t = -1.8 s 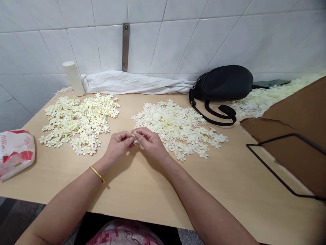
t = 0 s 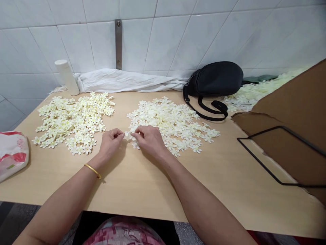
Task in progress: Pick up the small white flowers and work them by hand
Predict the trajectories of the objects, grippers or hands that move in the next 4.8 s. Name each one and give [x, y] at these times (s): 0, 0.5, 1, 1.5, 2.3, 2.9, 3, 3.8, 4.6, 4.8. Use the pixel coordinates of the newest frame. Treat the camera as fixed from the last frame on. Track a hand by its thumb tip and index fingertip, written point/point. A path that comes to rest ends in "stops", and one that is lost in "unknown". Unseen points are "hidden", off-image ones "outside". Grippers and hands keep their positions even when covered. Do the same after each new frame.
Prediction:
small white flower: [128, 135] [125, 133] [129, 136] [128, 137] [128, 146] [128, 153] [127, 149] hidden [128, 130] [128, 134]
left hand: [126, 135]/[125, 140] [125, 134]/[122, 125] [129, 136]/[127, 131] [129, 137]/[127, 133] unknown
right hand: [132, 134]/[135, 138] [136, 131]/[136, 136] [131, 134]/[132, 139] [129, 136]/[128, 136] [136, 127]/[141, 134] [126, 147]/[136, 151] [128, 143]/[131, 143] [131, 134]/[129, 126] [131, 131]/[124, 125] [129, 134]/[124, 129]

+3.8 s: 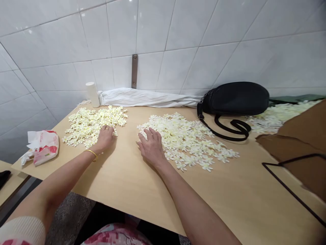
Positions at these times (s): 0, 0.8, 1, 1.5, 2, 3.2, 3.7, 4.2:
left hand: [114, 136]/[115, 134] [139, 138]/[135, 139] [138, 141]/[134, 142] [131, 135]/[134, 145] [133, 137]/[136, 147] [133, 136]/[134, 146] [132, 135]/[131, 147] [136, 141]/[135, 143]
right hand: [140, 142]/[139, 135] [139, 138]/[134, 133] [138, 141]/[134, 136] [136, 139]/[136, 145] [137, 140]/[137, 147] stops

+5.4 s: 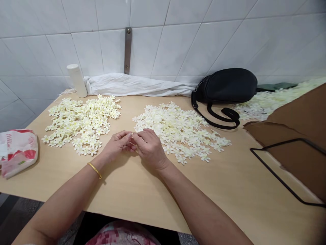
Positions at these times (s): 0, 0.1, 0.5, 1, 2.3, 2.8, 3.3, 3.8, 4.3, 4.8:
small white flower: [132, 135] [133, 137] [134, 137] [131, 140] hidden hidden [131, 137] [131, 142] [133, 141] [134, 140]
left hand: [133, 135]/[135, 136] [133, 135]/[135, 138] [134, 136]/[132, 141] [136, 138]/[136, 143] [133, 135]/[135, 136] [133, 136]/[137, 137] [130, 137]/[129, 136] [132, 145]/[131, 141] [135, 139]/[136, 143] [129, 134]/[129, 140]
right hand: [136, 138]/[131, 139] [137, 138]/[131, 139] [140, 132]/[134, 128] [132, 138]/[124, 133] [135, 136]/[130, 136] [136, 137]/[128, 134] [131, 140]/[125, 130] [126, 145]/[125, 129] [136, 136]/[132, 129] [130, 139]/[128, 143]

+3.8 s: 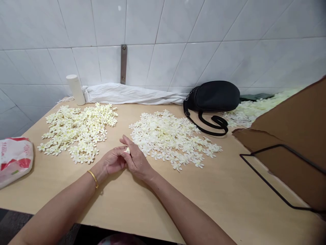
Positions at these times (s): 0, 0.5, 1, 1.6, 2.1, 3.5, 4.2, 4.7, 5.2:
left hand: [129, 152]/[128, 148] [131, 147]/[132, 150] [126, 141]/[126, 148] [119, 136]/[129, 143] [123, 138]/[134, 145] [124, 140]/[127, 148] [128, 147]/[127, 142] [130, 151]/[128, 147] [130, 147]/[126, 151]
right hand: [122, 152]/[122, 136] [132, 144]/[128, 137] [126, 147]/[125, 150] [123, 152]/[119, 153] [120, 153]/[121, 157] [114, 156]/[120, 162] [126, 147]/[124, 135] [122, 148]/[124, 133] [128, 144]/[121, 137]

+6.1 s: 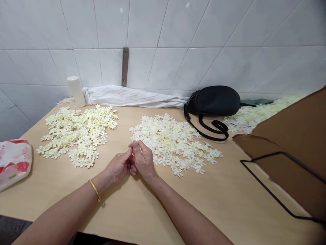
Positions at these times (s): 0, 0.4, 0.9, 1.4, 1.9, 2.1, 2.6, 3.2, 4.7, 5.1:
small white flower: hidden [139, 151] hidden hidden hidden hidden [131, 148] stops
left hand: [131, 146]/[135, 161] [132, 147]/[135, 161] [133, 149]/[136, 162] [132, 149]/[134, 159] [130, 148]/[133, 157] [131, 148]/[134, 154] [129, 149]/[127, 151] stops
right hand: [134, 143]/[130, 149] [130, 144]/[133, 156] [130, 146]/[134, 159] [129, 149]/[132, 160] [128, 148]/[130, 158] [132, 148]/[128, 148] [128, 149]/[130, 149] [132, 145]/[135, 153] [131, 150]/[129, 152] [130, 151]/[128, 153]

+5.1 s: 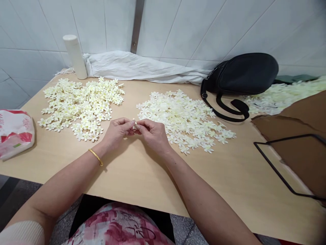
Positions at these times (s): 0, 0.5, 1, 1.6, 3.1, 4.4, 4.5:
small white flower: [135, 123] [135, 123] [135, 123] [126, 116] [125, 116] [134, 123] [135, 123]
left hand: [137, 120]/[134, 126] [136, 119]/[134, 125] [134, 123]/[132, 126] [125, 117]/[123, 120] [124, 116]/[123, 120] [134, 117]/[133, 125] [134, 117]/[133, 125]
right hand: [136, 125]/[133, 128] [138, 124]/[134, 130] [138, 123]/[136, 128] [142, 124]/[139, 127] [146, 121]/[142, 125] [141, 124]/[136, 129] [141, 124]/[137, 129]

